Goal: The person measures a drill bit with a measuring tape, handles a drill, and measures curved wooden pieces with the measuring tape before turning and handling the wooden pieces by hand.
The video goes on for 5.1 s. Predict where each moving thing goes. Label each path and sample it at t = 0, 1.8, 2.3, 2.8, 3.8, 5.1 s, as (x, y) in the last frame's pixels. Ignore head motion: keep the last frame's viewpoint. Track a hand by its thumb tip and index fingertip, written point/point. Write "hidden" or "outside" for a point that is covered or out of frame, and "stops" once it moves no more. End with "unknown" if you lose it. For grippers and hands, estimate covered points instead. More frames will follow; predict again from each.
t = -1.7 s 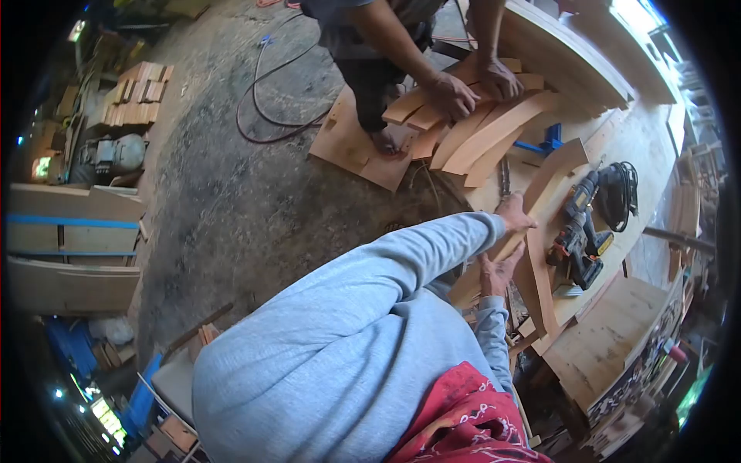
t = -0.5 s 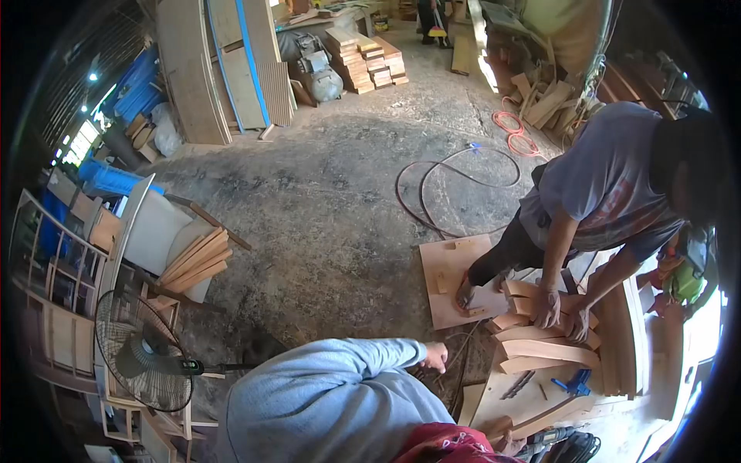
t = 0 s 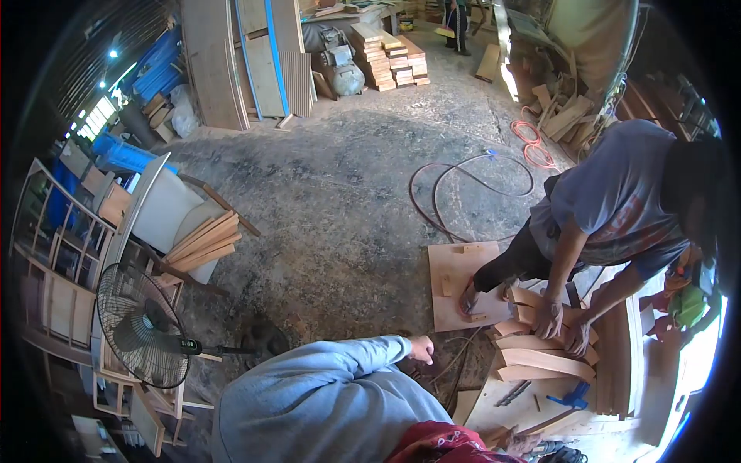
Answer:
left hand: (430, 363)/(430, 355) (373, 95)/(372, 97) outside outside outside (423, 25)/(424, 29)
right hand: (524, 427)/(547, 429) (443, 78)/(444, 82) (442, 2)/(441, 1) outside outside (394, 17)/(388, 19)

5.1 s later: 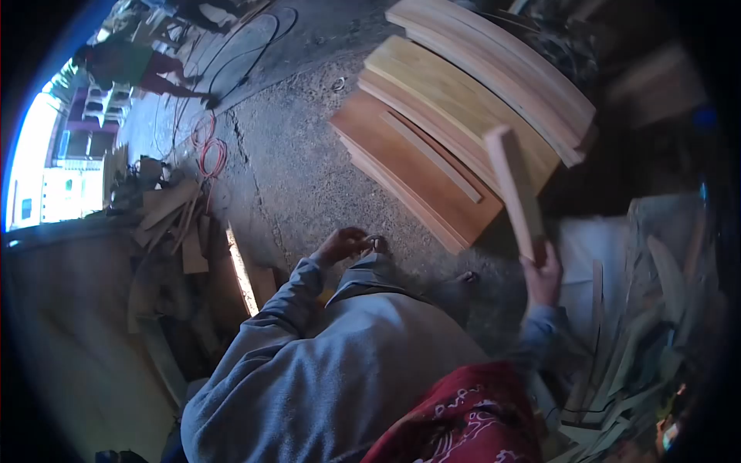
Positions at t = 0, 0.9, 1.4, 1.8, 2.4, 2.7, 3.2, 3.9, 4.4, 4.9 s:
curved wooden piece with a hooked end: (516, 191) (256, 43) (237, 19) outside outside outside outside outside outside outside
left hand: (368, 244)/(365, 237) (257, 42)/(269, 44) (227, 17)/(236, 18) (225, 1)/(231, 2) outside outside outside outside outside outside
right hand: (523, 258)/(540, 241) (267, 54)/(280, 38) (261, 18)/(268, 29) (239, 5)/(252, 8) outside outside outside outside outside outside

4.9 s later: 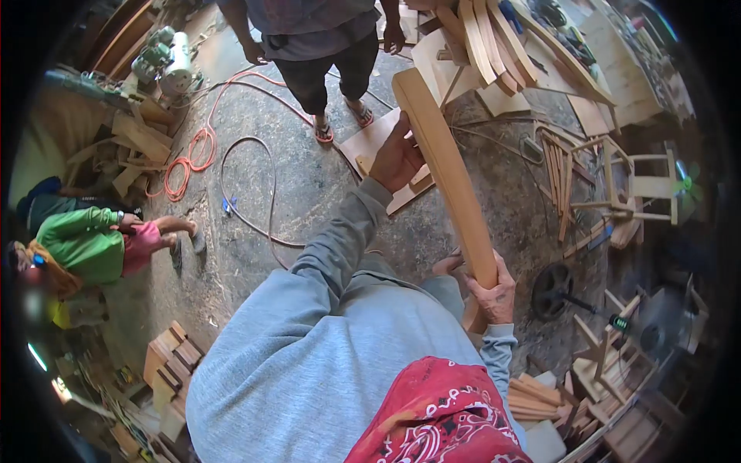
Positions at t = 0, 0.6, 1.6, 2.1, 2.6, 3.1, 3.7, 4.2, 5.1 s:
curved wooden piece with a hooked end: (452, 179) (516, 115) (481, 93) (486, 108) (472, 108) (448, 102) (368, 122) (266, 140) (131, 199)
left hand: (401, 114)/(425, 113) (493, 103)/(499, 99) (470, 101)/(461, 80) (490, 121)/(462, 88) (478, 120)/(451, 89) (461, 112)/(427, 104) (367, 132)/(354, 125) (263, 148)/(259, 144) (170, 192)/(168, 184)
right hand: (467, 276)/(489, 248) (559, 177)/(556, 147) (549, 110)/(548, 79) (546, 107)/(546, 83) (538, 104)/(538, 83) (531, 116)/(505, 90) (513, 105)/(495, 113) (521, 131)/(519, 142) (551, 182)/(551, 188)

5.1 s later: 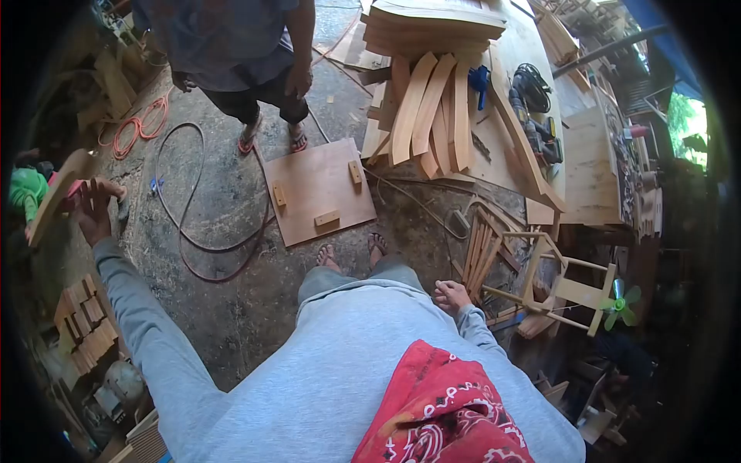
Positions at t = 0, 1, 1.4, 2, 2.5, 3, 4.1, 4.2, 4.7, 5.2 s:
pale curved wooden chair leg: (438, 15) (438, 15) (438, 15) (442, 20) (451, 34) (475, 101) (353, 118) (351, 127) (361, 137) (376, 140)
left hand: (82, 196)/(84, 185) (339, 201)/(334, 203) (383, 50)/(361, 49) (386, 5)/(364, 7) (408, 30)/(398, 31) (461, 101)/(445, 78) (413, 158)/(403, 132) (400, 164)/(396, 134) (397, 156)/(393, 124) (409, 154)/(396, 139)
right hand: (437, 282)/(436, 286) (490, 266)/(486, 269) (494, 259)/(490, 263) (504, 259)/(500, 264) (504, 230)/(502, 229) (526, 102)/(509, 104) (440, 191)/(438, 129) (449, 206)/(441, 147) (483, 195)/(481, 149) (494, 144)/(489, 124)

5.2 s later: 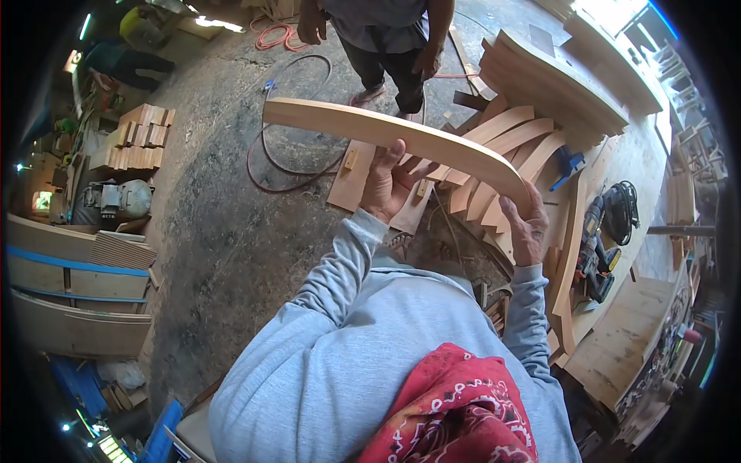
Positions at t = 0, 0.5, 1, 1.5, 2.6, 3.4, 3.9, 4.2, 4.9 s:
pale curved wooden chair leg: (405, 135) (408, 136) (416, 136) (415, 134) (432, 122) (486, 124) (499, 138) (505, 147) (501, 156)
left hand: (397, 145)/(403, 131) (399, 143)/(411, 137) (405, 140)/(412, 136) (403, 140)/(412, 134) (416, 119)/(429, 114) (477, 104)/(481, 108) (497, 124)/(499, 133) (482, 120)/(495, 135) (472, 128)/(484, 143)
right hand: (505, 198)/(518, 179) (508, 195)/(519, 178) (509, 196)/(522, 179) (506, 199)/(517, 181) (525, 213)/(530, 203) (511, 221)/(530, 201) (555, 233)/(566, 221) (571, 241)/(590, 226) (561, 250)/(582, 236)

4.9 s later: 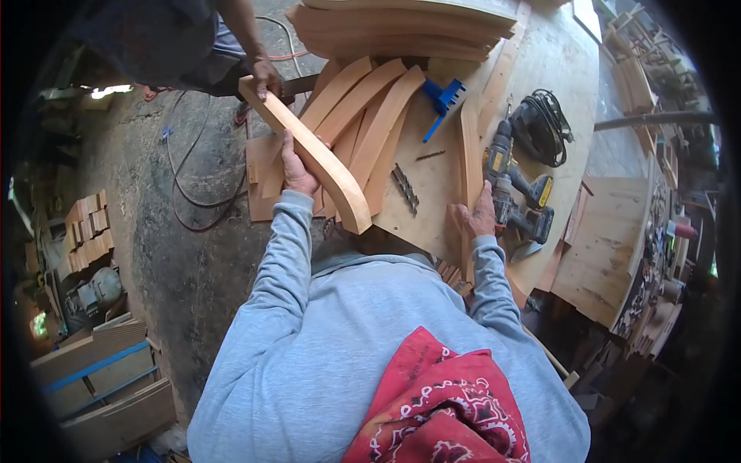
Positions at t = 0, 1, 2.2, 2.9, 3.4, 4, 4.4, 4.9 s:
pale curved wooden chair leg: (313, 150) (309, 155) (322, 145) (319, 141) (324, 144) (325, 170) (332, 174) (340, 166)
tan curved wooden chair leg: (471, 189) (480, 183) (472, 172) stops
left hand: (282, 131)/(310, 134) (278, 133)/(306, 133) (314, 136)/(323, 136) (320, 139)/(327, 137) (329, 147)/(336, 141) (293, 149)/(330, 146) (302, 152)/(338, 151) (336, 153)/(339, 158)
right hand: (462, 204)/(486, 180) (471, 192)/(488, 177) (456, 186)/(482, 167) (452, 183)/(474, 166) stops

